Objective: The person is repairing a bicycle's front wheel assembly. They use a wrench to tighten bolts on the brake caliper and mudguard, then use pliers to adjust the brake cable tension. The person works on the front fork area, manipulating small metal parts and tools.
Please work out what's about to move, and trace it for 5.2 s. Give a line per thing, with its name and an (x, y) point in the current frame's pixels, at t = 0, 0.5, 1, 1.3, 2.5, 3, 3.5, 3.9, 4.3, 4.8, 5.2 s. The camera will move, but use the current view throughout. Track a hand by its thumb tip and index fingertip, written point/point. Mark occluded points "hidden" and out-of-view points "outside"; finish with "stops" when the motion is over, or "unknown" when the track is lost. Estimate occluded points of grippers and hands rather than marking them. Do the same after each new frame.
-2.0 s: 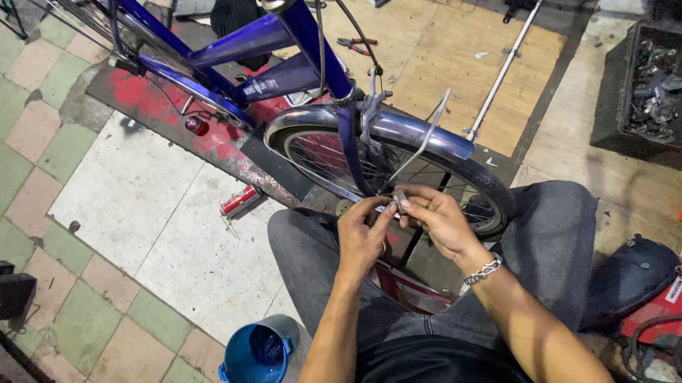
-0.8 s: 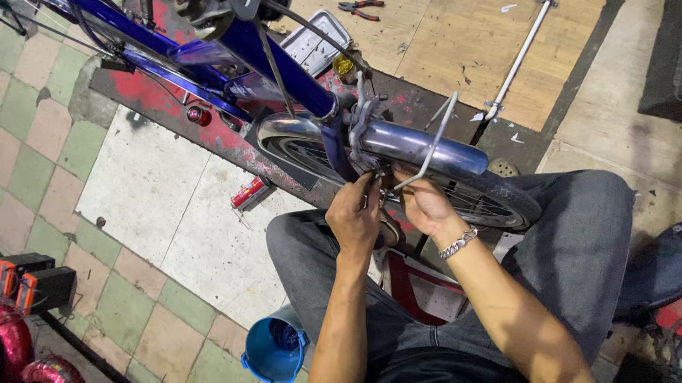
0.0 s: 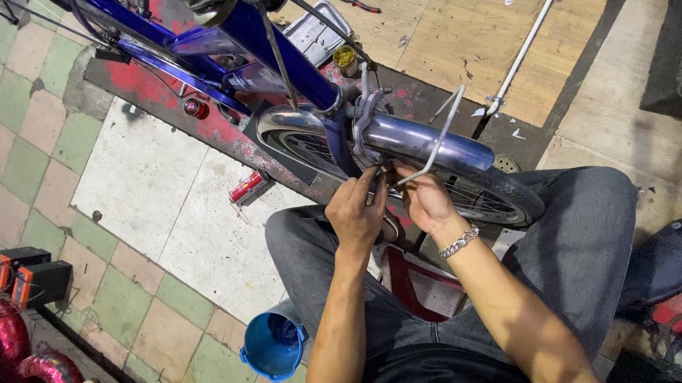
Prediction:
left hand: (382, 178)/(373, 167) (378, 181)/(370, 169) (375, 177)/(366, 167) (378, 175)/(369, 168) (368, 170)/(366, 164) (366, 170)/(363, 163) (376, 173)/(366, 166) (377, 169)/(362, 162) (377, 159)/(359, 173) (365, 154)/(355, 177) (366, 158)/(355, 178)

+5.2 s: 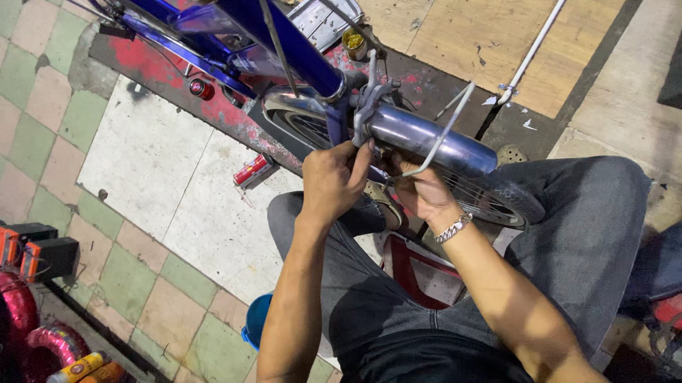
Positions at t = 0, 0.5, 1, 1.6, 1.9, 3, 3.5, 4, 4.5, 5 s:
left hand: (371, 142)/(359, 162) (370, 143)/(357, 162) (382, 153)/(361, 152) (395, 158)/(367, 150) (392, 158)/(366, 152) (370, 165)/(367, 158) (375, 164)/(370, 158) (374, 159)/(370, 164) (372, 156)/(371, 172) (376, 158)/(372, 162)

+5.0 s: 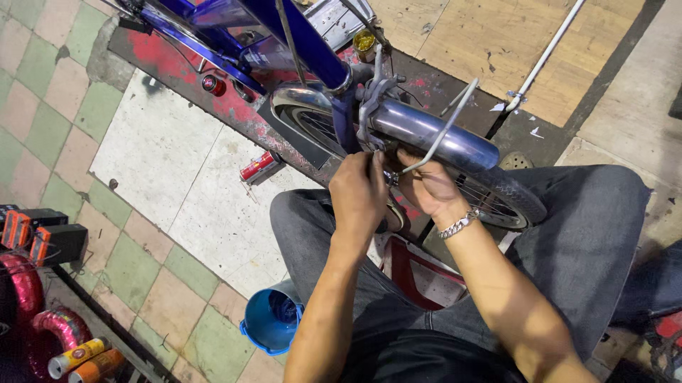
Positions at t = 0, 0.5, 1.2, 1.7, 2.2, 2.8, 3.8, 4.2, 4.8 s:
small metal-backed brake pad: (382, 145) (385, 144) (381, 151) (379, 151) (379, 150) (379, 151) (393, 148) (395, 150) (386, 153)
left hand: (378, 153)/(374, 157) (376, 149)/(393, 164) (374, 154)/(385, 173) (377, 158)/(374, 166) (377, 158)/(375, 169) (361, 160)/(374, 170) (369, 170)/(368, 161) (375, 164)/(376, 166) (377, 160)/(379, 172)

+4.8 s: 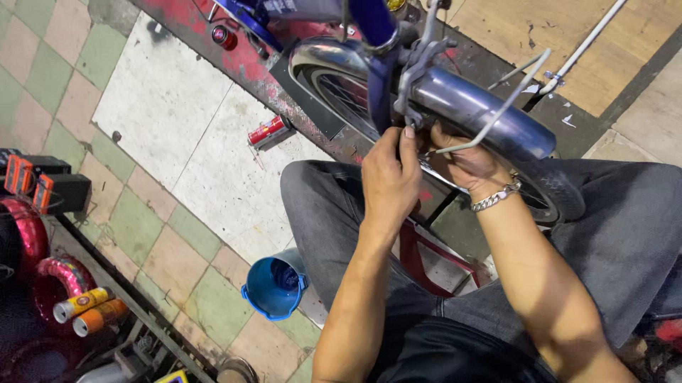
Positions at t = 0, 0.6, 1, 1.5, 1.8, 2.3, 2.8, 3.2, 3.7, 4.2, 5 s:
left hand: (409, 128)/(407, 141) (405, 125)/(412, 141) (415, 135)/(409, 122) (409, 122)/(405, 130) (416, 126)/(408, 125) (416, 127)/(408, 126) (407, 119)/(424, 142) (416, 129)/(404, 135) (438, 133)/(399, 111) (420, 135)/(408, 137) (405, 124)/(407, 141)
right hand: (433, 129)/(423, 110) (429, 130)/(422, 108) (432, 122)/(426, 111) (432, 128)/(427, 110) (432, 125)/(424, 110) (431, 126)/(426, 107) (434, 124)/(421, 123) (431, 124)/(424, 107) (444, 131)/(429, 124) (436, 120)/(426, 110) (431, 127)/(424, 109)

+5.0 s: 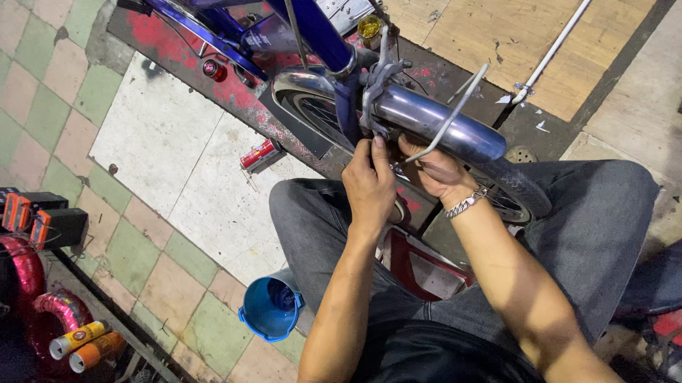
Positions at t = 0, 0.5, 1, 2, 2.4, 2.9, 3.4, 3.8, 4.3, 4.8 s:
bicycle front wheel with chrome mudguard: (412, 122) (412, 122) (412, 122) (412, 122) (406, 123) (403, 126) (395, 136) (409, 110) (375, 163) (376, 173)
left hand: (377, 138)/(381, 153) (381, 139)/(382, 148) (386, 144)/(378, 152) (391, 145)/(391, 143) (380, 143)/(391, 134) (357, 159)/(369, 149) (361, 169)/(370, 162) (378, 163)/(382, 151) (353, 167)/(360, 157) (340, 176)/(343, 163)
right hand: (402, 140)/(395, 125) (404, 140)/(396, 125) (405, 141)/(400, 124) (428, 187)/(425, 166) (393, 158)/(435, 104) (401, 143)/(422, 96) (393, 128)/(407, 55) (521, 125)/(523, 125) (423, 218)/(433, 188) (444, 165)/(442, 145)

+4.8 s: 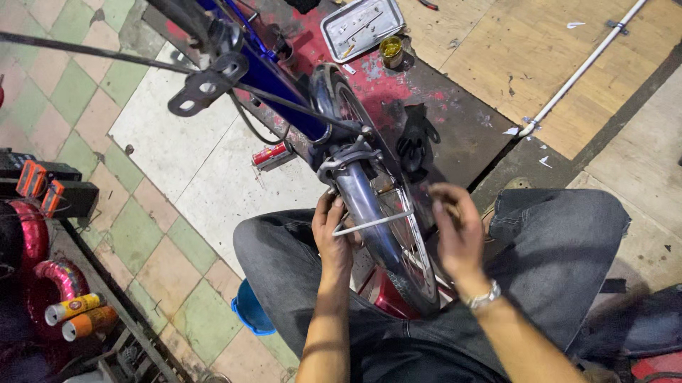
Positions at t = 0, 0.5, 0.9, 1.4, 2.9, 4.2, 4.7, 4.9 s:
bicycle front wheel with chrome mudguard: (371, 202) (386, 210) (390, 208) (395, 210) (394, 209) (399, 212) stops
left hand: (337, 200)/(342, 188) (362, 206)/(325, 183) (368, 214)/(320, 167) (366, 215)/(330, 164) (369, 216)/(333, 166) (360, 219)/(317, 170) (365, 213)/(328, 170) (365, 214)/(328, 171)
right hand: (432, 206)/(433, 187) (397, 191)/(395, 151) (399, 182)/(398, 156) (403, 181)/(403, 172) (405, 183)/(415, 178) (409, 178)/(406, 168) (409, 182)/(410, 178) (408, 185)/(409, 185)

